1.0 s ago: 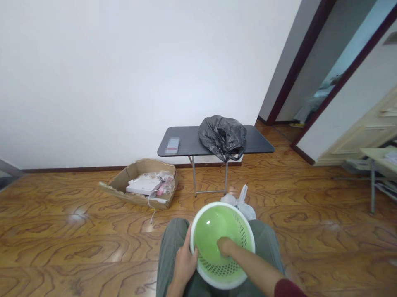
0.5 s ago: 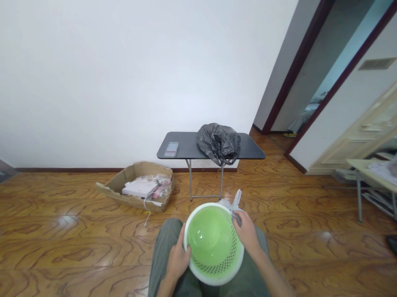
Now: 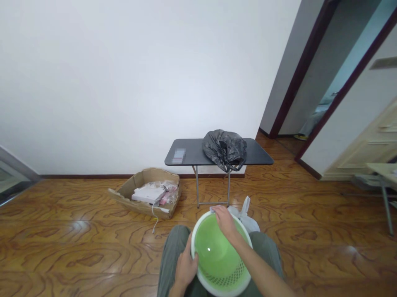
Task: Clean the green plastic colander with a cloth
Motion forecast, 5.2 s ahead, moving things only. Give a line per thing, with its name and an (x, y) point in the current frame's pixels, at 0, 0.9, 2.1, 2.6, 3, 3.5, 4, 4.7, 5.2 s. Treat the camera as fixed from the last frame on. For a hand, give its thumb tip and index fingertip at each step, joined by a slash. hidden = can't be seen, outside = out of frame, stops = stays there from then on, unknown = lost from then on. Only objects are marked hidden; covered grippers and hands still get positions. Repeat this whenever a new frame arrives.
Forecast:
green plastic colander with white rim: (221, 252) (222, 253) (221, 252) (219, 249) (215, 247) (214, 245) (211, 240) (210, 235) (207, 234)
small blue-grey cloth: (213, 210) (244, 228) (200, 220) (238, 222) (243, 240) (238, 253) (224, 260) (194, 265) (227, 248)
left hand: (194, 253)/(191, 232) (194, 255)/(191, 234) (195, 253)/(192, 232) (192, 248)/(188, 228) (189, 244)/(187, 224) (187, 236)/(189, 217) (185, 229)/(186, 213) (185, 229)/(185, 214) (183, 229)/(183, 214)
right hand: (216, 214)/(209, 210) (245, 230)/(239, 225) (204, 223)/(197, 221) (241, 227)/(235, 220) (245, 248)/(237, 239) (239, 261)/(232, 252) (227, 271)/(216, 263) (198, 270)/(188, 266) (231, 257)/(220, 250)

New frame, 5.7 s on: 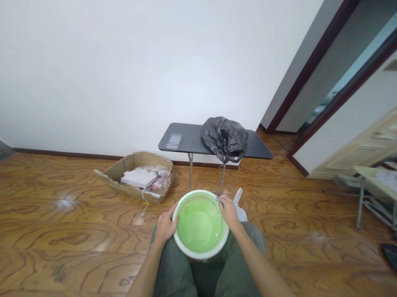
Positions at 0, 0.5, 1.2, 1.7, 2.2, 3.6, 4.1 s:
small blue-grey cloth: (219, 199) (184, 199) (228, 222) (203, 251) (193, 253) (188, 196) (226, 216)
right hand: (220, 203)/(216, 198) (186, 201)/(182, 200) (228, 223)/(224, 218) (206, 259)/(195, 255) (198, 258)/(189, 255) (190, 199)/(186, 197) (227, 219)/(223, 214)

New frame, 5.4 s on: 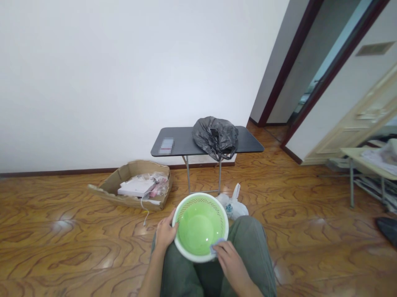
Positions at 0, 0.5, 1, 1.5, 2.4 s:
small blue-grey cloth: (216, 247) (217, 201) (179, 205) (208, 195) (188, 199)
right hand: (220, 254)/(210, 249) (218, 203)/(214, 201) (183, 205)/(179, 205) (211, 198)/(206, 195) (192, 201)/(187, 200)

